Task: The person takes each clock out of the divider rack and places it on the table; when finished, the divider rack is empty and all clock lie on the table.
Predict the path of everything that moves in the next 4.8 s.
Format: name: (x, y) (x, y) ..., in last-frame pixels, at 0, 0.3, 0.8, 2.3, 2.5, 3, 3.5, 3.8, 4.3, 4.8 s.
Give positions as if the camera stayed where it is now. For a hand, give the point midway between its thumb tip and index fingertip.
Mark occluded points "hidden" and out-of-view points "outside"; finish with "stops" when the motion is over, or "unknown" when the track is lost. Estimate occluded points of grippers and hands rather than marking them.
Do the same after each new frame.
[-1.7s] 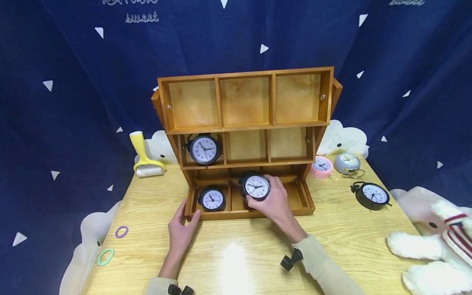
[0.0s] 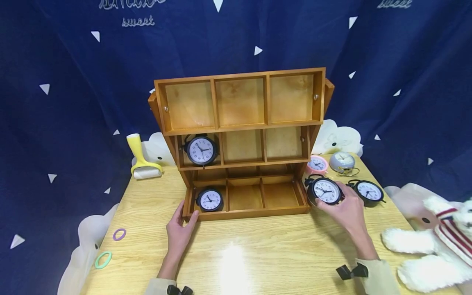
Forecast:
left hand: (193, 205) (193, 206) (193, 205) (193, 206) (193, 206) (193, 206) (192, 205) (191, 202) (190, 175) (199, 156)
right hand: (329, 192) (336, 191) (335, 192) (312, 186) (304, 192) (299, 196) stops

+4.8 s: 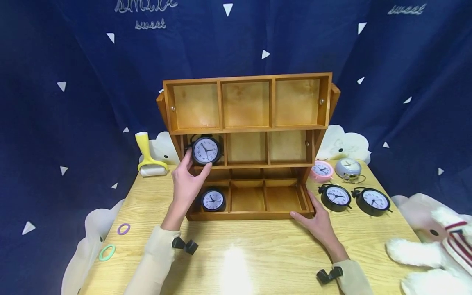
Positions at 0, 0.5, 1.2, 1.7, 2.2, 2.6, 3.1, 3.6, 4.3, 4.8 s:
black alarm clock: (206, 150) (206, 150) (207, 150) (206, 150) (203, 159) (184, 170) (154, 181) (147, 189) (146, 194) (144, 195)
left hand: (203, 156) (208, 152) (210, 150) (209, 151) (206, 160) (186, 171) (156, 182) (149, 189) (147, 194) (144, 195)

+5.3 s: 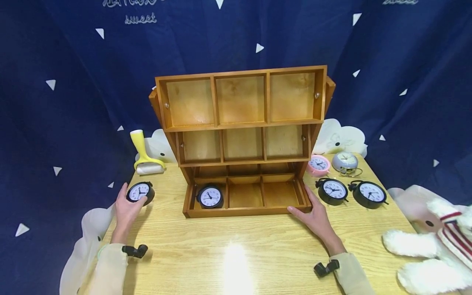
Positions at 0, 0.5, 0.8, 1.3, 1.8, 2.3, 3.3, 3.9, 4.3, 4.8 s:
left hand: (137, 190) (156, 185) (179, 184) (200, 188) (206, 192) (212, 196) (216, 201) (215, 198) (216, 195) (210, 194)

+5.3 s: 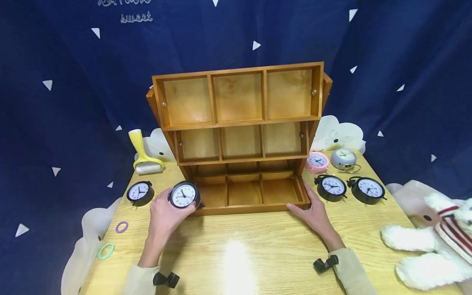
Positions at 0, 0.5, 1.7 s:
black alarm clock: (184, 196) (159, 192) (170, 190)
left hand: (188, 198) (161, 194) (171, 190)

